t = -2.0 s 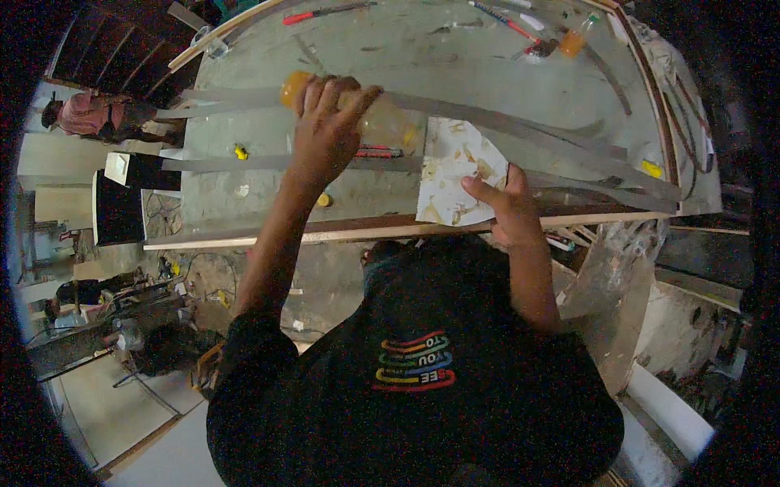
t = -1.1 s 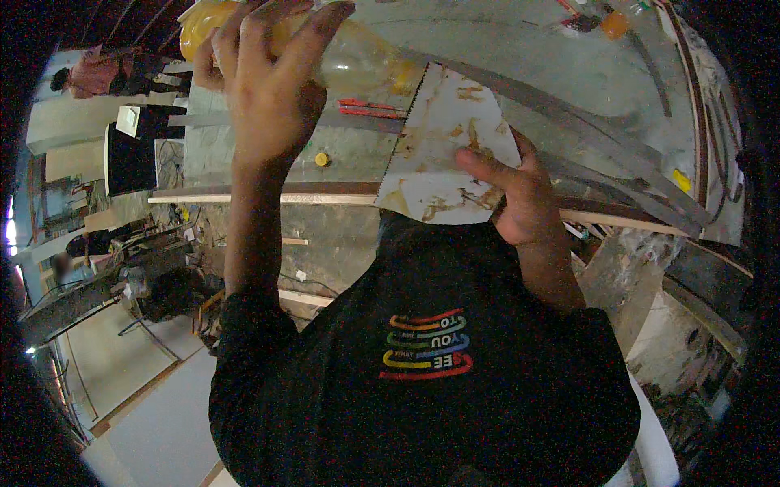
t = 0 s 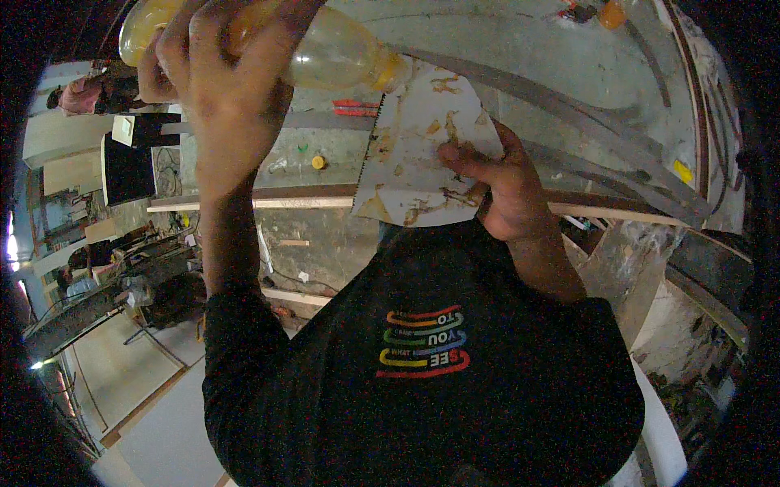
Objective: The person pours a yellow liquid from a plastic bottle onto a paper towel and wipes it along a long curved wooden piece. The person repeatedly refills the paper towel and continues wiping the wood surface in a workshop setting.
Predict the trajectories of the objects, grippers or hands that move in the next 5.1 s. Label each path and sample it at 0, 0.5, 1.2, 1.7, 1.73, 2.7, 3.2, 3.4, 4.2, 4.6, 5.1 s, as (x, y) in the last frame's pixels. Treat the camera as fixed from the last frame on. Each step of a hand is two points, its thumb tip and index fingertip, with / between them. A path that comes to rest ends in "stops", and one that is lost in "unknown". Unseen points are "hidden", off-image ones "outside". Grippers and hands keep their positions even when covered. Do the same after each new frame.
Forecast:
plastic bottle of yellow glue: (271, 43) (266, 35) (253, 29) (236, 31) (236, 31) outside (283, 20) (289, 50) (304, 125) (315, 137) (325, 149)
white stained glue spreader card: (423, 144) (422, 146) (418, 146) (411, 146) (410, 146) (434, 149) (455, 139) (466, 133) (456, 142) (467, 130) (486, 117)
left hand: (265, 55)/outside (263, 54)/outside (255, 45)/outside (224, 50)/outside (224, 47)/outside (282, 4)/outside (309, 24)/outside (311, 55)/outside (324, 132)/(313, 83) (336, 134)/(315, 96) (348, 143)/(326, 106)
right hand: (445, 155)/(443, 117) (449, 150)/(438, 125) (447, 156)/(434, 121) (427, 159)/(421, 128) (426, 160)/(422, 129) (458, 161)/(440, 135) (479, 151)/(462, 125) (487, 146)/(475, 117) (479, 150)/(475, 119) (494, 134)/(484, 106) (513, 112)/(500, 87)

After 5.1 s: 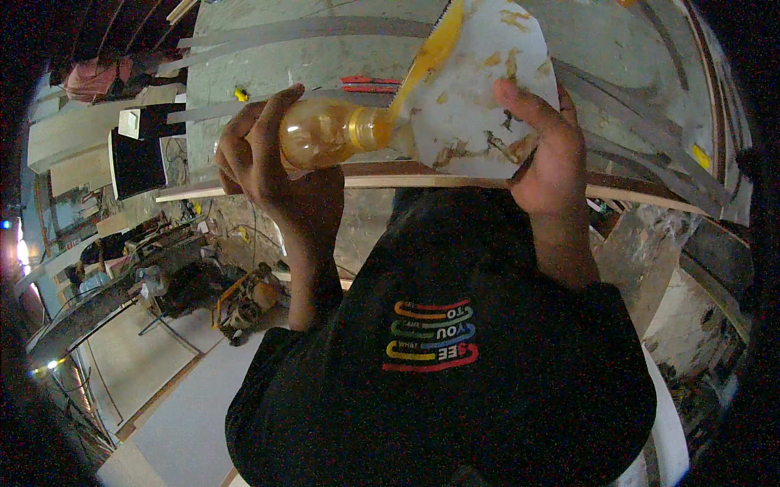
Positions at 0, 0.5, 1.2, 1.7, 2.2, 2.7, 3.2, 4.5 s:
plastic bottle of yellow glue: (311, 134) (315, 143) (317, 117) (266, 112) (268, 116) (258, 126) stops
white stained glue spreader card: (475, 91) (475, 87) (464, 92) (469, 104) (460, 104) (315, 144) (174, 176) (160, 189)
left hand: (329, 126)/(299, 91) (329, 142)/(305, 103) (324, 120)/(311, 91) (284, 103)/(259, 102) (292, 117)/(265, 114) (276, 210)/(269, 213) (336, 310)/(338, 311) (157, 199)/(169, 186)
right hand: (505, 84)/(491, 57) (509, 84)/(492, 52) (489, 95)/(476, 72) (493, 100)/(484, 83) (485, 99)/(472, 81) (309, 151)/(321, 119) (168, 179)/(176, 169) (159, 186)/(162, 181)

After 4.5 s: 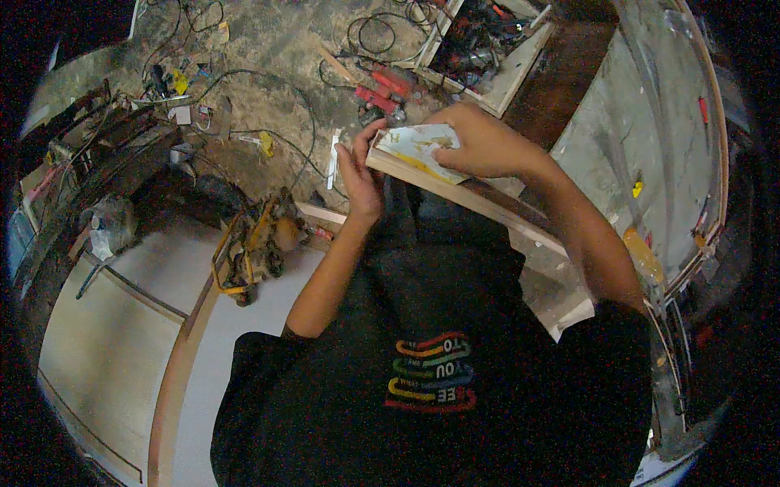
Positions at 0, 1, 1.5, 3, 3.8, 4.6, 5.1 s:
white stained glue spreader card: (420, 151) (421, 155) (425, 158) (431, 142) (489, 167) (514, 184) (531, 189)
left hand: (337, 143)/(382, 121) (337, 152)/(380, 118) (342, 154)/(389, 122) (338, 166)/(393, 132) (342, 164)/(402, 126) (355, 155)/(405, 125) (359, 151)/(407, 121)
right hand: (439, 151)/(424, 127) (444, 163)/(422, 149) (445, 167)/(423, 151) (449, 148)/(436, 120) (503, 173)/(492, 152) (526, 189)/(515, 172) (541, 198)/(530, 178)

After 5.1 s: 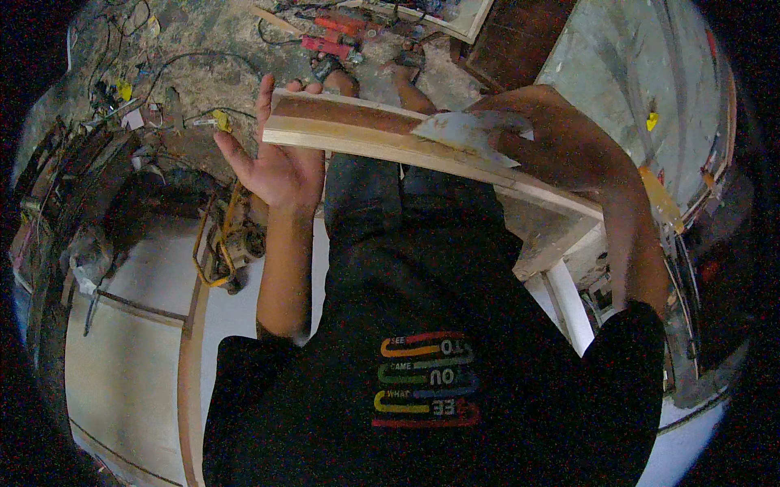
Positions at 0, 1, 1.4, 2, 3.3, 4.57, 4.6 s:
white stained glue spreader card: (473, 134) (444, 137) (423, 141) (396, 118) (548, 162) (468, 155) (475, 162)
left hand: (211, 139)/(271, 76) (215, 143)/(264, 83) (217, 147)/(262, 90) (220, 145)/(265, 88) (219, 141)/(274, 78) (211, 145)/(256, 97) (211, 146)/(254, 97)
right hand: (490, 147)/(471, 116) (462, 145)/(435, 115) (440, 159)/(418, 135) (415, 125)/(397, 97) (564, 182)/(563, 122) (489, 173)/(464, 138) (498, 175)/(472, 140)

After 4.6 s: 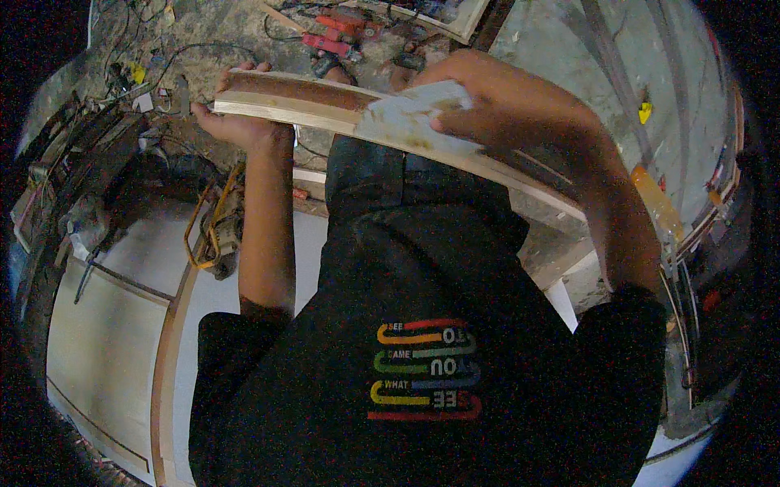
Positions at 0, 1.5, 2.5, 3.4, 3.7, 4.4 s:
white stained glue spreader card: (418, 118) (435, 106) (337, 126) (225, 146) (255, 61) (254, 59)
left hand: (192, 110)/(230, 68) (170, 123)/(198, 81) (191, 124)/(211, 77) (221, 106)/(235, 74) (230, 107)/(227, 83) (293, 89)/(320, 57)
right hand: (441, 129)/(417, 97) (446, 115)/(436, 89) (345, 131)/(324, 98) (232, 128)/(227, 108) (249, 50)/(242, 12) (279, 47)/(263, 41)

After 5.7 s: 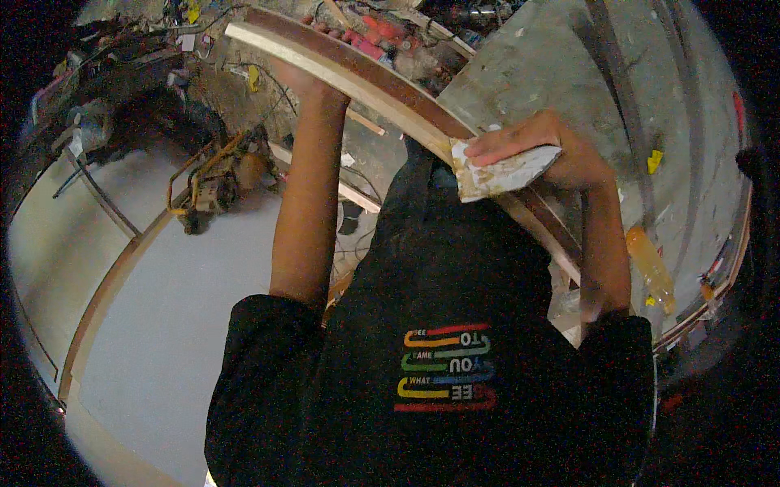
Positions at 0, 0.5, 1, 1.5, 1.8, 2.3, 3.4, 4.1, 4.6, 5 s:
white stained glue spreader card: (503, 168) (538, 222) (569, 218) (599, 330) (576, 387) (584, 340) (595, 233) (544, 171) (459, 139) (505, 208)
left hand: (269, 39)/(303, 16) (241, 47)/(267, 18) (265, 58)/(294, 33) (503, 400)/(503, 339) (505, 425)/(508, 390) (498, 396)/(495, 378) (463, 182)/(481, 139) (474, 200)/(468, 99) (449, 180)/(354, 119) (463, 184)/(340, 139)
right hand: (511, 174)/(481, 158) (543, 228)/(518, 210) (568, 235)/(565, 209) (583, 318)/(575, 313) (592, 380)/(572, 392) (577, 335)/(556, 321) (588, 251)/(602, 214) (535, 201)/(536, 169) (466, 162)/(455, 145) (510, 218)/(499, 204)

